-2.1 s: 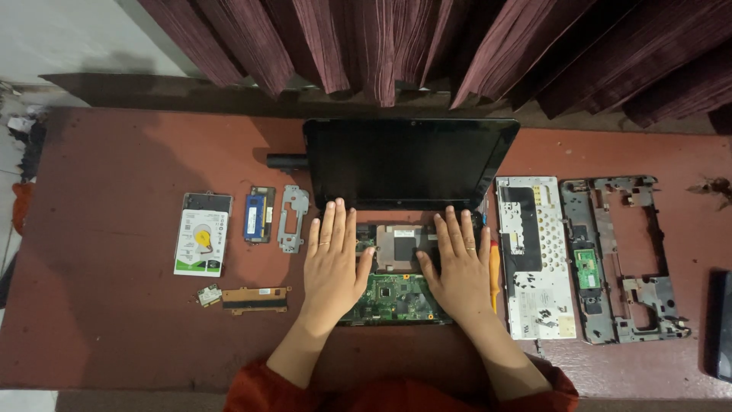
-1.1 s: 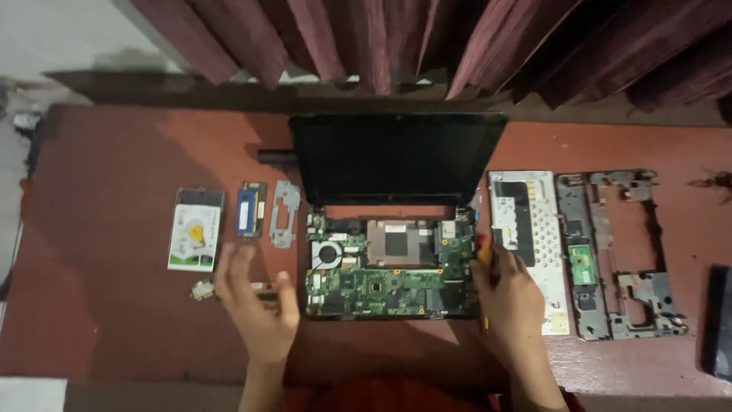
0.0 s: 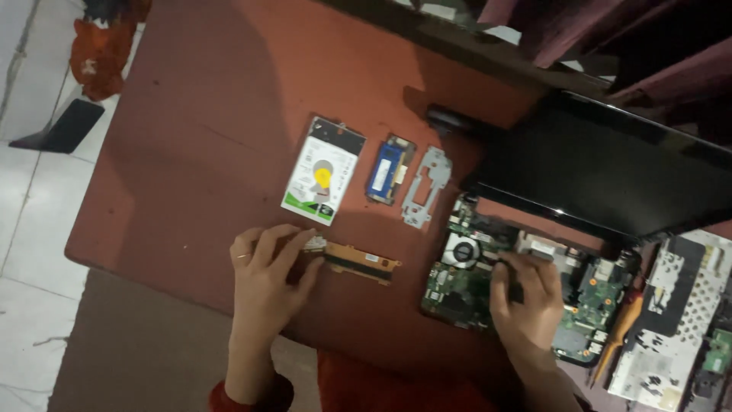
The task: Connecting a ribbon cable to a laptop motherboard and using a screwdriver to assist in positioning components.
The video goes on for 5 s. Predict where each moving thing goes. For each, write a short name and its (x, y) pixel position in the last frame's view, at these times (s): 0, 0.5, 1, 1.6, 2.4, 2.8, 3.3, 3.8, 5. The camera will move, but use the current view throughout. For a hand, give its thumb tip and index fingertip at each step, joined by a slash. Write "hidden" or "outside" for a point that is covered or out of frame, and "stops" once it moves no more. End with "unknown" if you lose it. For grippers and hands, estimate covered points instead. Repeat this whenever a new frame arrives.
orange flat ribbon cable with black stripe: (359, 262) (366, 265) (422, 296) (481, 289) (479, 287) stops
small wireless card with white label: (315, 244) (315, 244) (315, 244) (315, 244) (315, 244) (315, 244) (315, 244) (315, 244) (471, 299)
left hand: (316, 255)/(313, 233) (351, 271)/(355, 246) (424, 317)/(417, 277) (480, 299)/(493, 274) (492, 298)/(482, 273) (478, 303)/(479, 275) (472, 313)/(483, 286) (310, 252)/(301, 226) (457, 293)/(467, 284)
right hand: (503, 264)/(502, 253) (508, 260)/(506, 249) (578, 294)/(572, 287) (521, 313)/(534, 296) (517, 312)/(528, 294) (518, 316)/(533, 293) (517, 311)/(542, 286) (490, 289)/(494, 272) (487, 306)/(484, 301)

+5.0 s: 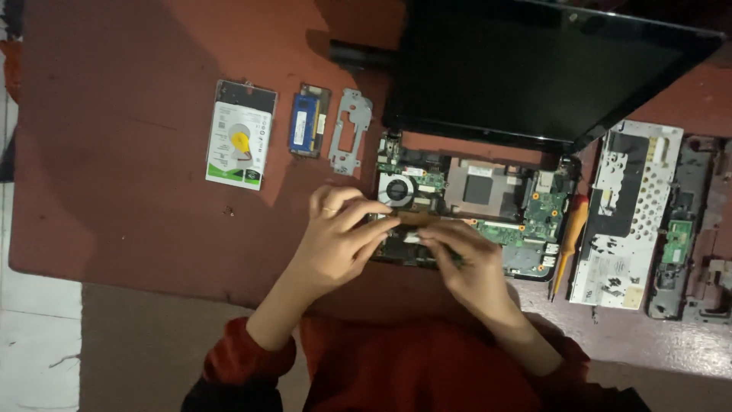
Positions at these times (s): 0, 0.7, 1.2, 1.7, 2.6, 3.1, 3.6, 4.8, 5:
small wireless card with white label: (412, 237) (398, 244) (396, 246) (397, 245) (407, 246) (407, 246) (407, 246) hidden hidden
yellow screwdriver with red cap: (571, 237) (571, 237) (571, 237) (571, 237) (571, 237) (571, 237) (595, 224) (652, 281) (632, 331)
tiny screw: hidden hidden hidden hidden (227, 214) (226, 213) (362, 222) hidden hidden
left hand: (387, 232)/(396, 221) (383, 243)/(393, 234) (387, 249)/(392, 236) (388, 263)/(391, 234) (230, 217)/(210, 204) (218, 214)/(221, 215) (355, 220)/(353, 220) (507, 256)/(512, 255) (484, 252)/(498, 252)
right hand: (424, 240)/(419, 235) (408, 240)/(402, 239) (405, 242)/(400, 239) (399, 255)/(402, 236) (437, 225)/(436, 214) (436, 223)/(431, 220) (595, 240)/(600, 223) (653, 290)/outside (619, 338)/outside

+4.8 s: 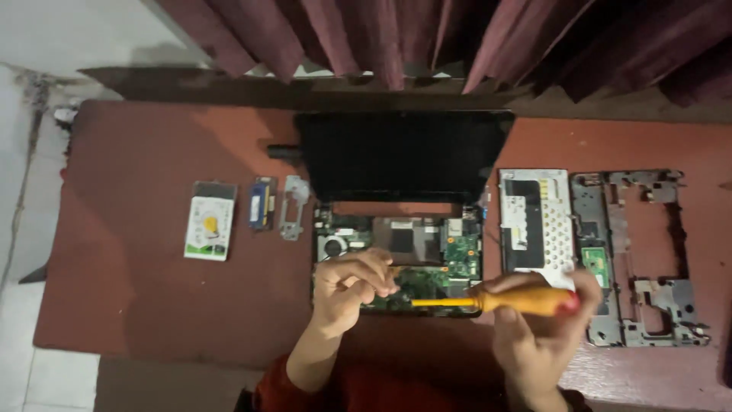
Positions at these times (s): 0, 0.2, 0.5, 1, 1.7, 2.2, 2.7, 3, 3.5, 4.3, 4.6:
yellow screwdriver with red cap: (509, 301) (471, 342) (434, 362) (428, 369) (416, 368) (443, 358) (441, 359) (438, 357) (435, 366) (412, 325) (380, 307)
tiny screw: hidden hidden (342, 297) (340, 300) (342, 307) (340, 329) (340, 331) (340, 330) (339, 334) hidden hidden
left hand: (375, 290)/(383, 289) (348, 287)/(363, 287) (325, 294)/(345, 291) (323, 296)/(343, 293) (342, 305)/(343, 299) (342, 345)/(341, 328) (349, 339)/(337, 325) (346, 338)/(338, 324) (343, 345)/(337, 330) (339, 305)/(325, 273) (329, 286)/(322, 258)
right hand: (505, 308)/(560, 279) (455, 346)/(524, 350) (414, 365)/(424, 347) (409, 361)/(402, 341) (405, 374)/(450, 394) (446, 368)/(497, 367) (443, 365)/(496, 371) (441, 359)/(492, 367) (437, 371)/(490, 386) (412, 325)/(449, 340) (374, 314)/(393, 312)

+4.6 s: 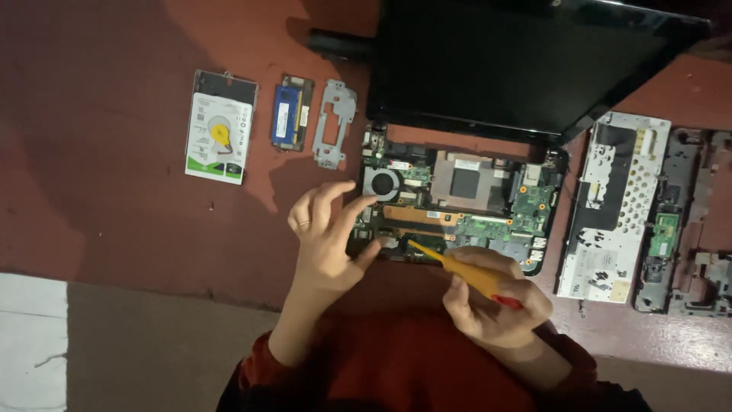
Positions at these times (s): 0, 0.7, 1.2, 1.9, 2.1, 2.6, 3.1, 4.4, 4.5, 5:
yellow screwdriver with red cap: (469, 274) (429, 261) (404, 276) (405, 274) (410, 269) hidden hidden hidden (426, 251) (482, 243)
left hand: (384, 236)/(374, 199) (389, 243)/(372, 233) (396, 290)/(386, 228) (415, 311)/(435, 235) (412, 291)/(426, 261) (400, 260)/(418, 253) (398, 243)/(424, 256) (372, 227)/(387, 216) (317, 228)/(318, 213) (203, 218)/(196, 215)
right hand: (455, 280)/(501, 287) (418, 279)/(431, 275) (385, 295)/(421, 270) (385, 290)/(443, 286) (376, 290)/(450, 275) (385, 253)/(434, 274) (426, 277)/(394, 266) (383, 276)/(401, 264) (413, 257)/(437, 258) (488, 249)/(509, 232)

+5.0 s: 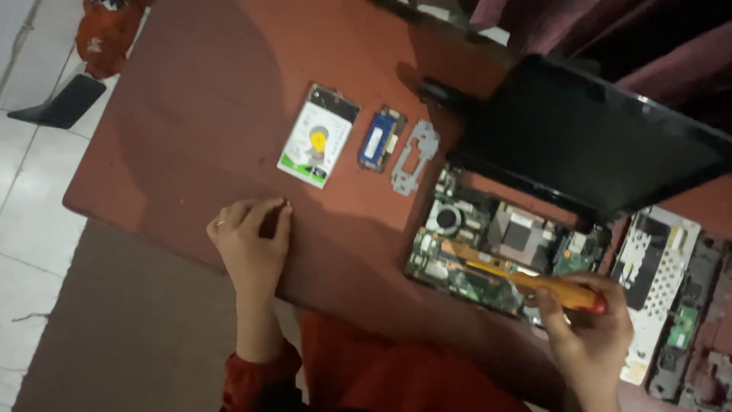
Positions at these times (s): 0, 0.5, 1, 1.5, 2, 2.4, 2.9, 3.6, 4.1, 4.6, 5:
yellow screwdriver with red cap: (540, 285) (531, 266) (587, 362) (605, 385) (576, 351) (523, 301) (477, 284) (470, 274) (473, 280) (472, 282) hidden
tiny screw: (286, 204) (308, 213) (485, 291) (498, 296) (480, 271) hidden hidden hidden hidden hidden hidden
left hand: (288, 205)/(282, 201) (304, 214)/(300, 214) (477, 279)/(485, 277) (491, 290)/(499, 286) (489, 279)/(497, 256) (438, 262)/(418, 208) (428, 261)/(418, 210) (472, 288)/(459, 263) (466, 297)/(487, 257) (471, 311)/(499, 250) (468, 279)/(490, 272)
right hand: (546, 291)/(567, 281) (543, 277)/(562, 258) (608, 381)/(633, 383) (618, 410)/outside (579, 375)/(616, 376) (509, 312)/(559, 309) (465, 290)/(463, 276) (437, 287)/(490, 272) (452, 290)/(498, 282) (452, 291)/(494, 284) (509, 302)/(450, 271)

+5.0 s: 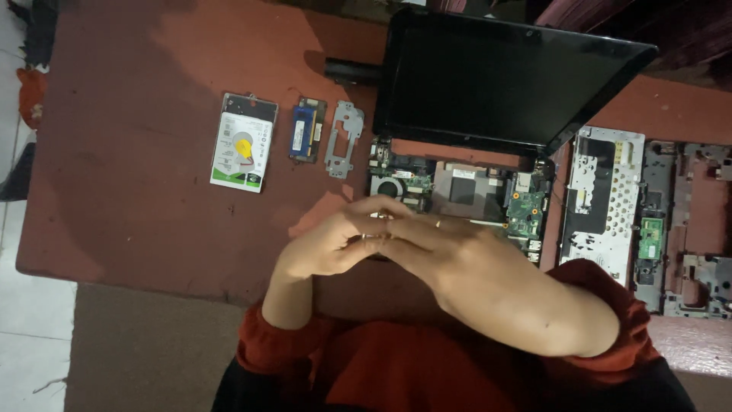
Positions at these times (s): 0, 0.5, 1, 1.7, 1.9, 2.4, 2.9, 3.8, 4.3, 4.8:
yellow screwdriver with red cap: hidden hidden hidden (381, 244) (389, 249) (482, 231) (523, 238) (515, 222) (460, 186) (479, 215)
left hand: (392, 243)/(418, 231) (386, 239)/(399, 233) (392, 257)/(405, 212) (312, 230)/(298, 213) (228, 223)/(210, 213) (229, 214)/(220, 206) (264, 235)/(254, 212) (264, 217)/(267, 210) (238, 207)/(236, 200) (307, 212)/(311, 214)
right hand: (437, 256)/(368, 240) (422, 255)/(361, 237) (382, 247)/(369, 228) (375, 243)/(403, 256) (380, 247)/(408, 251) (482, 235)/(503, 219) (524, 242)/(549, 232) (519, 224)/(553, 213) (464, 183)/(493, 174) (494, 211)/(529, 202)

